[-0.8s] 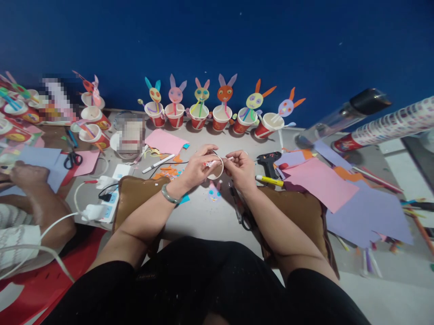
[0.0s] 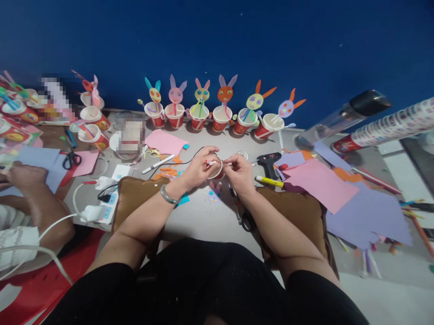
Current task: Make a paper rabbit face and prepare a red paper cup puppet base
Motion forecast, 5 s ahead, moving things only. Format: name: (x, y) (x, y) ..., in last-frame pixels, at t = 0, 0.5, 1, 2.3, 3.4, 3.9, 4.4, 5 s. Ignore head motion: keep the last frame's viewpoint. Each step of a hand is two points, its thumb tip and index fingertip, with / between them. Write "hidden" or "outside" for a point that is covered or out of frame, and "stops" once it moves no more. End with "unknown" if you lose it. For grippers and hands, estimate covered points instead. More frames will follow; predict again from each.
red paper cup: (214, 169) (212, 170) (213, 169) (224, 158) (225, 161) (224, 160) (220, 161) (215, 169)
pink and white straw piece: (212, 162) (211, 158) (211, 153) (229, 142) (233, 148) (232, 144) (230, 144) (228, 145)
left hand: (221, 162)/(219, 167) (219, 162)/(217, 164) (219, 157)/(216, 157) (214, 158)/(211, 153) (216, 160)/(215, 158) (215, 156)/(215, 157) (213, 156)/(211, 154) (216, 156)/(211, 157)
right hand: (217, 164)/(225, 163) (219, 159)/(223, 165) (223, 157)/(226, 162) (241, 149)/(242, 155) (242, 152)/(240, 157) (242, 153)/(238, 157) (239, 153)/(237, 158) (234, 158)/(232, 163)

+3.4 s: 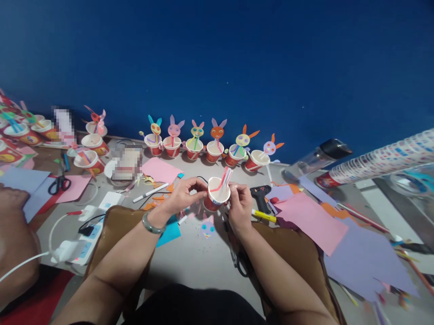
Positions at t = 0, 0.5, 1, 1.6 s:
red paper cup: (216, 194) (215, 193) (212, 194) (206, 201)
right hand: (232, 186)/(231, 190) (232, 187)/(229, 190) (230, 187)/(228, 191) (225, 192)/(223, 196)

